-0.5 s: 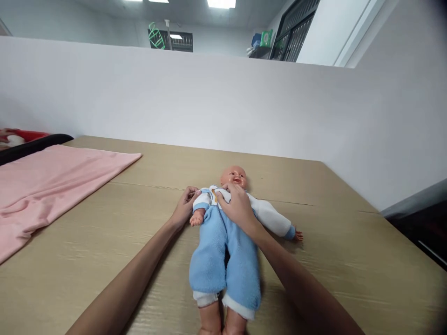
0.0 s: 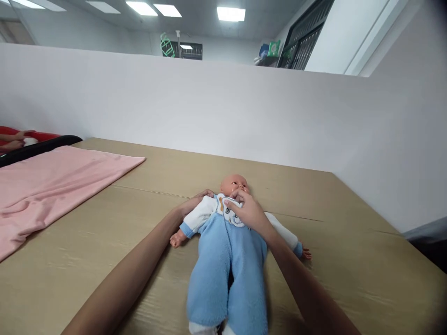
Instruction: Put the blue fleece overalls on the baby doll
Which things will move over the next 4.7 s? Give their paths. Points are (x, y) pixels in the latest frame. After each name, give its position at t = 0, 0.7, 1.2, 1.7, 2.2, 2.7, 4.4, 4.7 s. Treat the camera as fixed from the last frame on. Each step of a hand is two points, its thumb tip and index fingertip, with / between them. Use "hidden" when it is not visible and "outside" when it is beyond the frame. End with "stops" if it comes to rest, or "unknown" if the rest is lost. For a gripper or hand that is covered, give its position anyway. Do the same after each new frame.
blue fleece overalls: (230, 254) (232, 257) (237, 256) (236, 256) (235, 257) (237, 256) (239, 261) (240, 261)
right hand: (225, 200)/(229, 201) (229, 204)/(234, 204) (240, 204)/(243, 207) (288, 247)/(286, 224) (294, 242)/(293, 228) (263, 231)/(267, 221) unknown

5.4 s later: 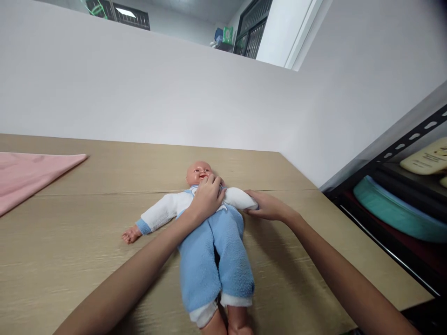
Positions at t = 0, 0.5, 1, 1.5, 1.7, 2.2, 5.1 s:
blue fleece overalls: (213, 239) (214, 240) (214, 240) (214, 240) (214, 240) (214, 240) (178, 233)
left hand: (224, 189)/(223, 187) (205, 221)/(202, 212) (186, 333)/(181, 298) (180, 329)/(184, 313) (228, 267)/(226, 248) (241, 210)/(245, 203) unknown
right hand: (247, 211)/(240, 196) (245, 207)/(244, 194) (241, 297)/(243, 245) (262, 257)/(254, 236) (259, 254)/(255, 237) (259, 259)/(255, 243) (203, 199)/(204, 202)

